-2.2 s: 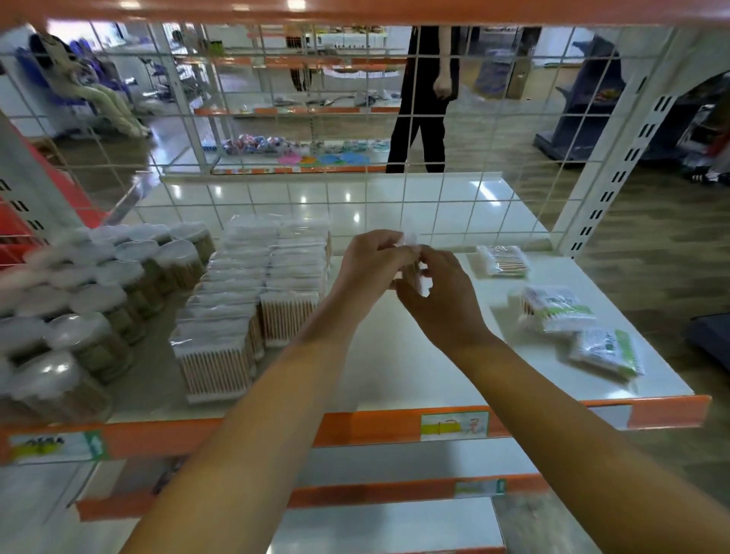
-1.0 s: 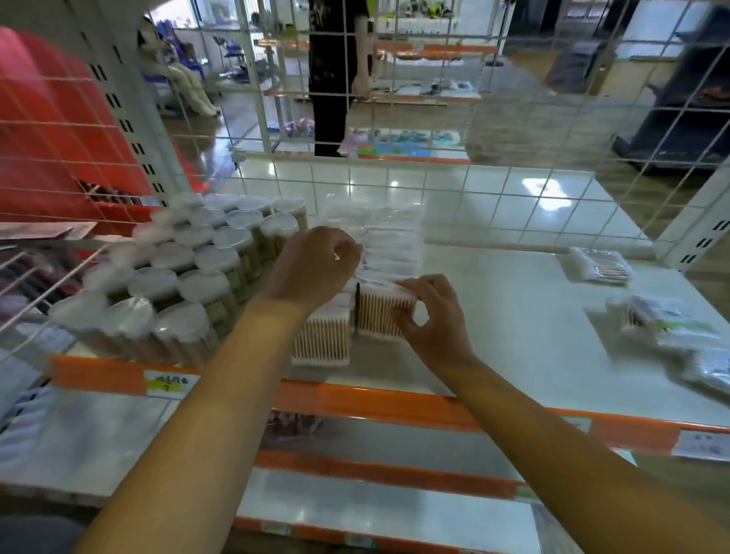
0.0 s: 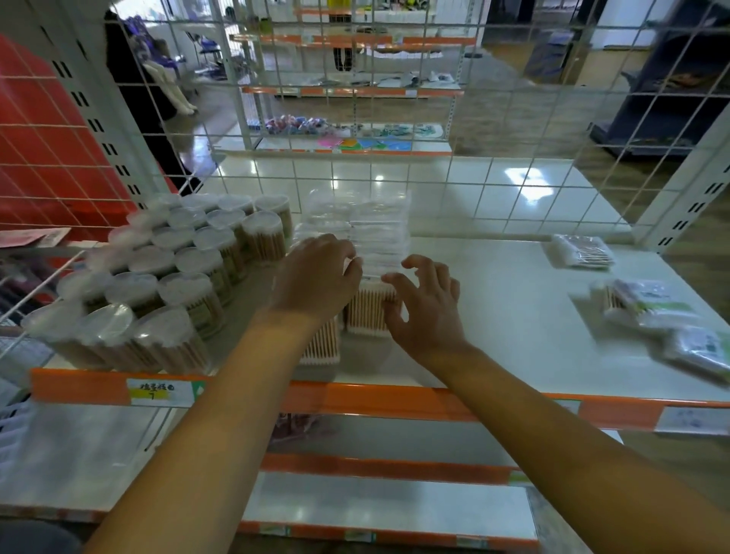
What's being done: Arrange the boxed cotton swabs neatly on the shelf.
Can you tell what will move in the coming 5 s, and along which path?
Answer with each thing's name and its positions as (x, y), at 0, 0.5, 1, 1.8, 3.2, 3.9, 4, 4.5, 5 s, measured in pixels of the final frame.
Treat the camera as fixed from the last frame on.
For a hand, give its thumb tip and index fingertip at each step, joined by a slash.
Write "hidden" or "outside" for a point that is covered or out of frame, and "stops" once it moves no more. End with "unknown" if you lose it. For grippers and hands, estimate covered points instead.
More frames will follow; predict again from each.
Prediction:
clear pack of cotton swabs with green label: (656, 303) (656, 303) (656, 303) (656, 303) (558, 294) (502, 297) (505, 295) (501, 283) (482, 284)
left hand: (356, 249)/(353, 251) (473, 237)/(468, 219) (562, 263)/(548, 259) (624, 326)/(638, 286) (541, 279)/(527, 289) (507, 262)/(490, 285) (504, 254)/(487, 281) (471, 246)/(470, 239) (453, 239)/(450, 226)
right hand: (385, 303)/(387, 277) (470, 272)/(473, 237) (573, 264)/(573, 239) (704, 298)/(682, 272) (632, 265)/(621, 247) (513, 269)/(497, 261) (511, 262)/(491, 267) (518, 250)/(505, 266) (506, 254)/(492, 251)

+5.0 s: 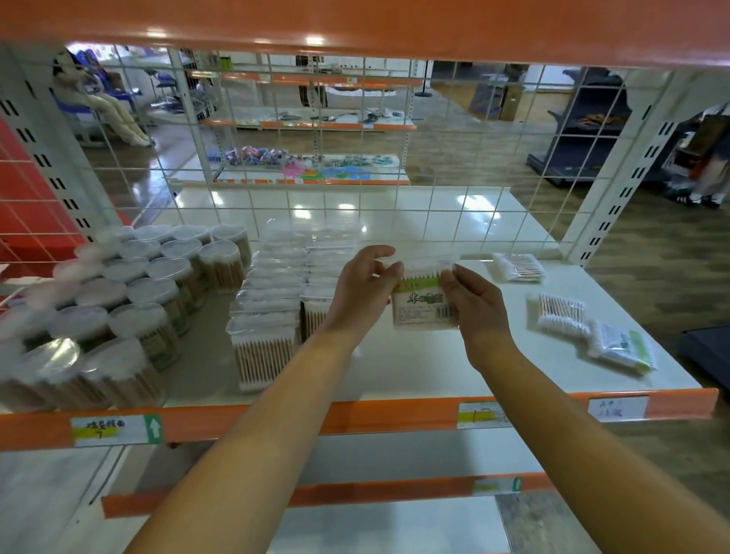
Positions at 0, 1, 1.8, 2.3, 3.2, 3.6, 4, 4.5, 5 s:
clear pack of cotton swabs with green label: (423, 298) (406, 298) (336, 326) (331, 340) stops
left hand: (396, 259)/(394, 247) (408, 270)/(402, 277) (286, 273)/(291, 281) (275, 342)/(273, 300) (333, 324)/(332, 265) (455, 318)/(455, 270) (513, 324)/(511, 288) (545, 314)/(516, 312) (549, 321)/(528, 310)
right hand: (443, 270)/(429, 268) (393, 300)/(399, 285) (360, 309)/(363, 299) (345, 326)/(361, 302) (358, 334)/(357, 301) (450, 321)/(454, 281) (538, 309)/(539, 281) (576, 298)/(592, 306) (569, 295)/(573, 307)

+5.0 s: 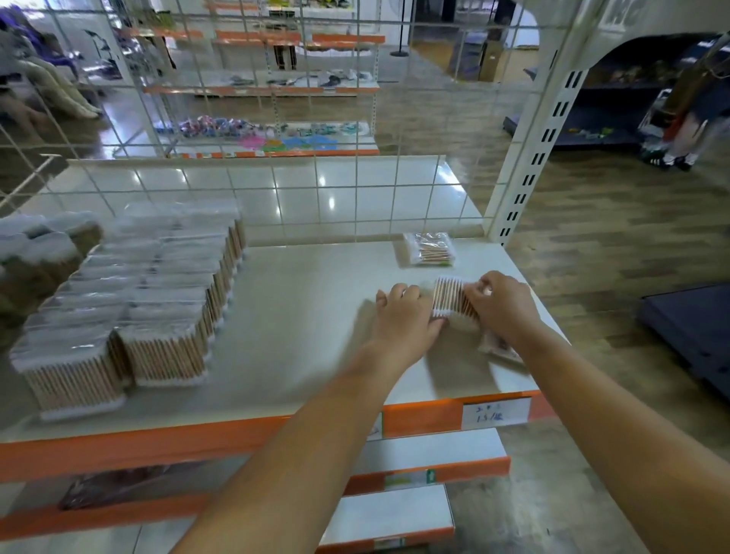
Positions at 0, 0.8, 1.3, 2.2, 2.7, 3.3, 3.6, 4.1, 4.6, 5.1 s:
clear pack of cotton swabs: (454, 298) (340, 329) (185, 357) (128, 374) (140, 363) (141, 355) (140, 358) (158, 361) stops
left hand: (442, 313)/(426, 299) (307, 303)/(300, 273) (137, 303)/(134, 275) (111, 394)/(96, 300) (110, 388)/(100, 294) (110, 376)/(100, 286) (105, 383)/(96, 288) (106, 375)/(91, 285) (164, 349)/(155, 272) (297, 340)/(292, 266)
right hand: (469, 282)/(477, 293) (354, 303)/(358, 284) (206, 335)/(212, 311) (157, 378)/(137, 330) (146, 370)/(150, 316) (147, 366)/(150, 307) (139, 373)/(150, 306) (104, 385)/(138, 307) (171, 341)/(198, 300) (298, 317)/(310, 285)

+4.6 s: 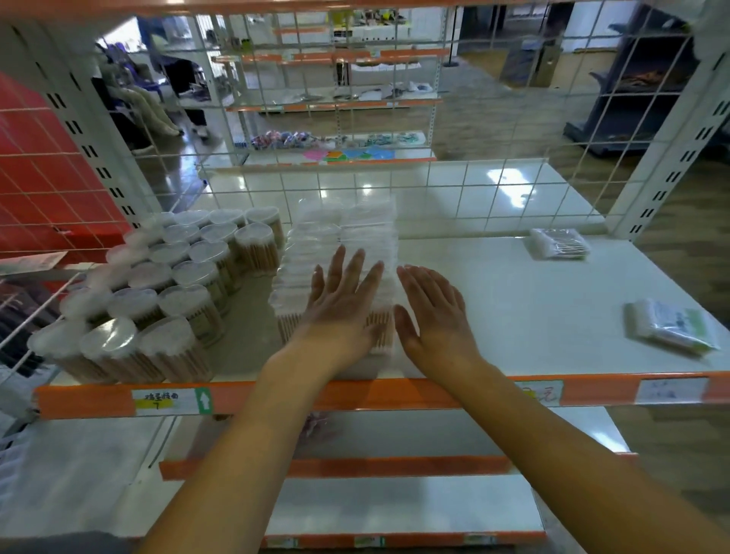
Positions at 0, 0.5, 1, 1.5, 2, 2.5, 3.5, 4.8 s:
clear pack of cotton swabs with green label: (674, 326) (674, 326) (674, 326) (686, 329) (600, 324) (590, 319) (530, 295) (419, 303)
left hand: (384, 312)/(377, 250) (498, 310)/(495, 246) (547, 339)/(544, 287) (564, 336)/(556, 292) (553, 319)/(543, 282) (550, 329)/(540, 295) (530, 306)/(523, 299) (376, 301)/(371, 277)
right hand: (394, 305)/(400, 276) (500, 290)/(496, 265) (584, 311)/(577, 290) (613, 311)/(631, 290) (588, 309)/(578, 290) (605, 304)/(622, 288) (555, 278)/(567, 238) (433, 291)/(436, 268)

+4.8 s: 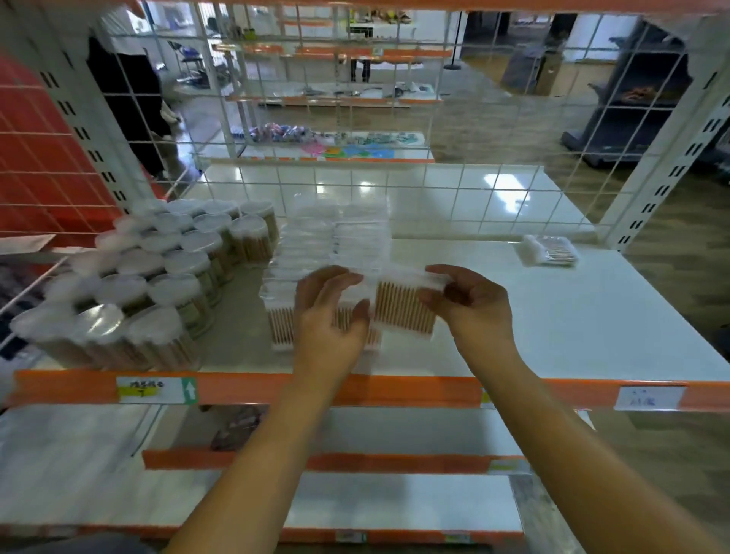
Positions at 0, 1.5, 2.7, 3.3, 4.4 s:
clear pack of cotton swabs with green label: (407, 302) (352, 334) (361, 335) stops
clear pack of cotton swabs: (551, 250) (551, 250) (551, 250) (552, 248) (460, 259)
left hand: (365, 298)/(361, 274) (312, 294)/(301, 239) (519, 273)/(518, 251) (515, 274)/(514, 253) (451, 227)/(454, 193)
right hand: (422, 291)/(426, 268) (348, 331)/(345, 279) (583, 249)/(592, 260) (560, 248)/(569, 263) (469, 252)/(470, 228)

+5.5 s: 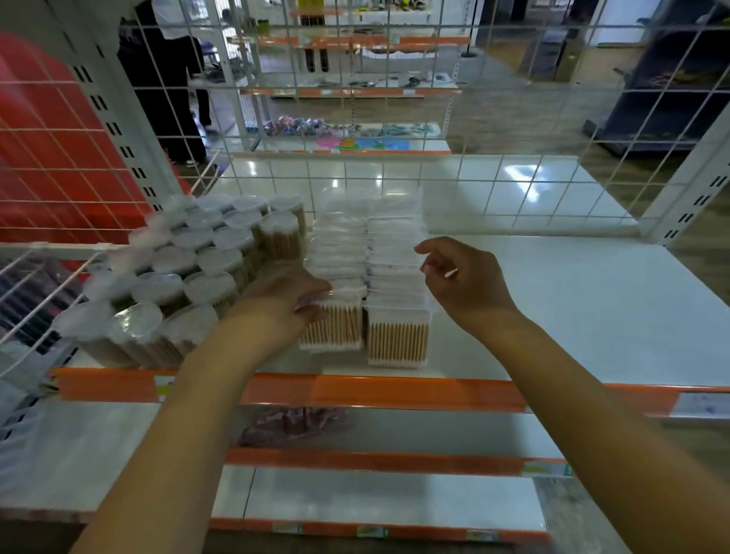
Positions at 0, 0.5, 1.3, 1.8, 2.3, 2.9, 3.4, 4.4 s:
clear pack of cotton swabs with green label: (398, 336) (398, 336) (399, 339) (389, 339) (385, 324) (382, 326) (394, 332) (394, 332)
clear pack of cotton swabs: (333, 322) (342, 333) (337, 338) (337, 339) (346, 326) (348, 327) (331, 330) (331, 330)
left hand: (324, 300)/(330, 275) (334, 308)/(341, 287) (340, 347)/(314, 269) (333, 343)/(318, 251) (337, 315)/(350, 257) (341, 322)/(346, 261) (349, 338)/(293, 248) (337, 271)/(344, 272)
right hand: (427, 263)/(412, 246) (430, 268)/(417, 254) (398, 344)/(406, 272) (394, 332)/(390, 258) (386, 316)/(373, 262) (378, 327)/(374, 266) (378, 293)/(429, 253) (402, 271)/(406, 268)

